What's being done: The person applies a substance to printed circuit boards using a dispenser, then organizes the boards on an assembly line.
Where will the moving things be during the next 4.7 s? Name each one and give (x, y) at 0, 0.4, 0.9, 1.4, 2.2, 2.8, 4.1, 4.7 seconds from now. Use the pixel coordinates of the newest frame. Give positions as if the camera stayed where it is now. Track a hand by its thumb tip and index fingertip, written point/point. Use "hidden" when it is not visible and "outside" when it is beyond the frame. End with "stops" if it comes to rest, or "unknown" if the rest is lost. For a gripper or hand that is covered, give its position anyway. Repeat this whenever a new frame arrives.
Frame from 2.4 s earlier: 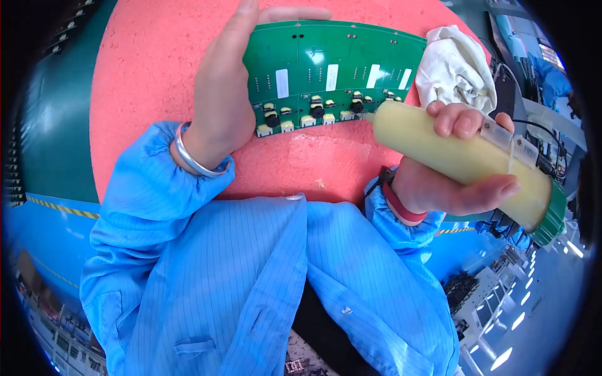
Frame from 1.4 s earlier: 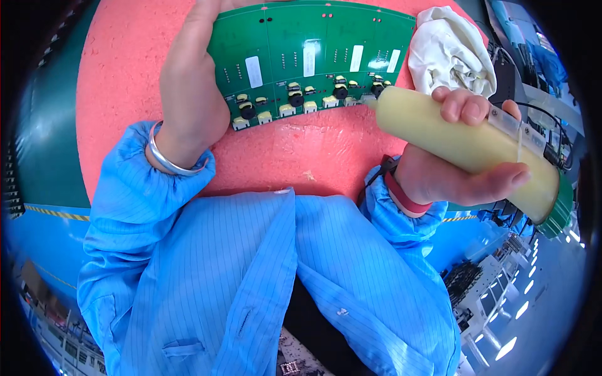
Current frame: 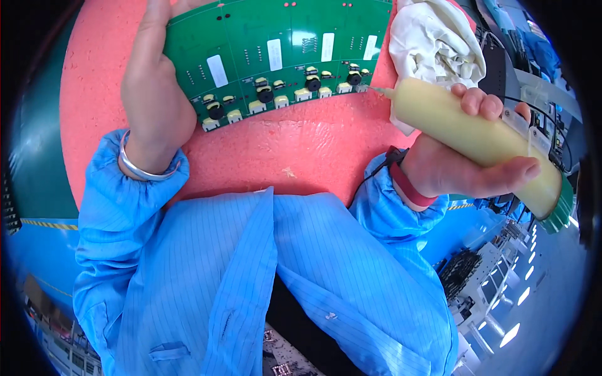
yellow glue dispenser with green cap: (480, 141) (476, 138) (478, 139) (491, 156) (488, 157) (486, 144) (481, 142) (486, 157)
left hand: (157, 8)/outside (165, 1)/outside outside outside unknown
right hand: (529, 189)/(519, 102) (525, 178)/(513, 98) (522, 177)/(512, 100) (526, 205)/(530, 128) (510, 195)/(507, 119) (502, 182)/(498, 113) (506, 171)/(493, 105) (518, 206)/(525, 134)

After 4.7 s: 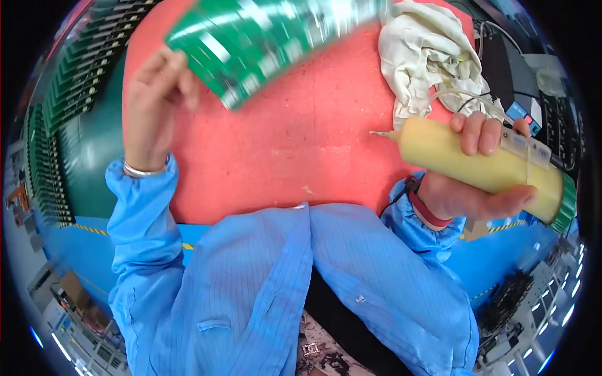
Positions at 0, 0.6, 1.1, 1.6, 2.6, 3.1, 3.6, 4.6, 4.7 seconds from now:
yellow glue dispenser with green cap: (484, 164) (487, 159) hidden hidden (485, 147) stops
green circuit board: (273, 39) (308, 79) (299, 104) (298, 103) (304, 108) hidden hidden (316, 105) (320, 103)
left hand: (172, 62)/(175, 68) (256, 73)/(256, 42) (247, 85)/(260, 60) (243, 82)/(256, 57) (251, 87)/(266, 62) unknown
right hand: (530, 215)/(525, 124) (537, 204)/(522, 99) unknown

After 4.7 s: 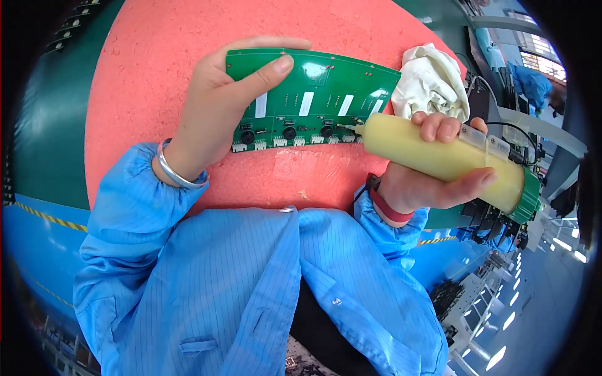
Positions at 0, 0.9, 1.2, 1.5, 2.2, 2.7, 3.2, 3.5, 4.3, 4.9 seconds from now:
green circuit board: (309, 99) (317, 99) (319, 99) (322, 99) (341, 102) (343, 104) (344, 106) (351, 106) (365, 107) (364, 108)

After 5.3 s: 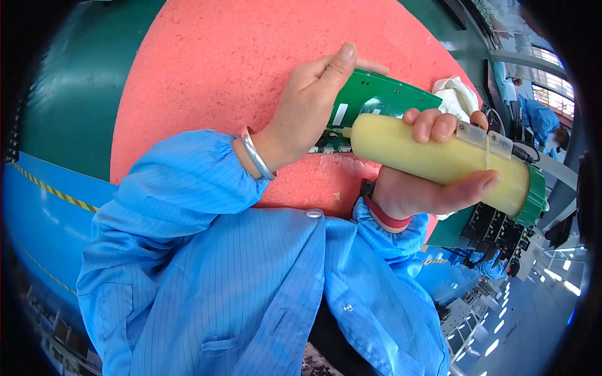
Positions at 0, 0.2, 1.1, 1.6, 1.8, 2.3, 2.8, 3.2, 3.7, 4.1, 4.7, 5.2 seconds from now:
yellow glue dispenser with green cap: (446, 161) (445, 160) (441, 167) (445, 176) (447, 180) (448, 173) (449, 169) (452, 169) (453, 174) stops
green circuit board: (374, 107) (372, 106) (377, 102) (383, 101) (383, 99) (377, 94) (372, 91) (366, 91) (367, 90) (360, 93) (354, 93) (347, 92)
left hand: (351, 52)/(382, 79) (345, 46)/(379, 75) (368, 50)/(386, 68) (377, 52)/(391, 69) (375, 50)/(389, 66) (363, 40)/(380, 58) (358, 38)/(376, 56) (348, 35)/(367, 54) (347, 33)/(368, 52) (337, 34)/(360, 54) (327, 34)/(350, 51) (317, 31)/(342, 48)
right hand: (496, 196)/(482, 116) (497, 192)/(482, 116) (487, 205)/(478, 120) unknown

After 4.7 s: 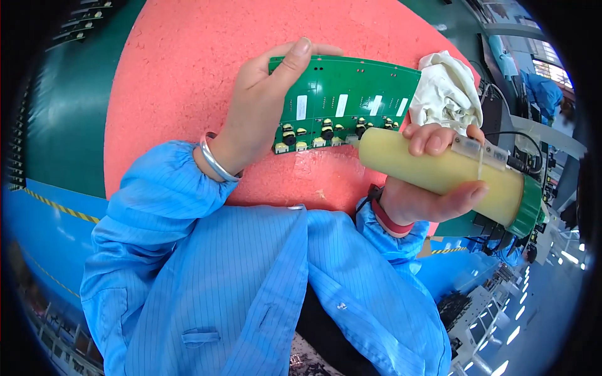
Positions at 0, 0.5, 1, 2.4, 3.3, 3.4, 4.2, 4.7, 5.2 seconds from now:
yellow glue dispenser with green cap: (449, 174) (451, 176) (454, 178) (460, 177) (460, 179) (460, 180) (454, 188) (449, 199) (449, 188)
green circuit board: (342, 102) (336, 103) (332, 105) (317, 98) (304, 98) (303, 98) (294, 99) hidden hidden
left hand: (307, 47)/(334, 59) (296, 46)/(326, 57) (286, 47)/(318, 55) (263, 37)/(298, 49) unknown

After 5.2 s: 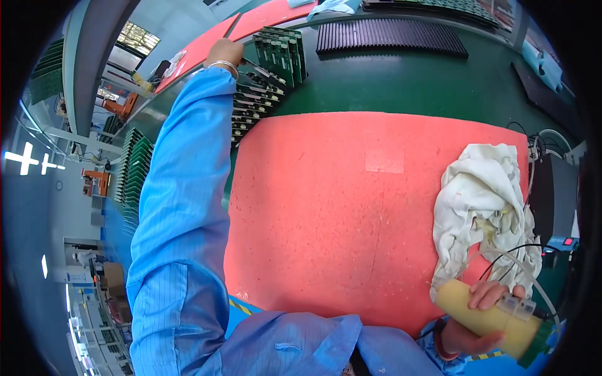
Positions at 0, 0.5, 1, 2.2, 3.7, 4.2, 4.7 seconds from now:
yellow glue dispenser with green cap: (494, 320) (495, 317) hidden (458, 316) (455, 302) (458, 303) (447, 299)
green circuit board: (273, 56) (273, 56) (273, 56) (348, 257) (333, 255) (331, 256) (325, 259)
left hand: (237, 50)/(240, 58) (241, 52)/(237, 57) (301, 57)/(307, 58) (316, 237)/(319, 240) (315, 230)/(328, 213) (316, 232)/(327, 214) (313, 235)/(326, 217)

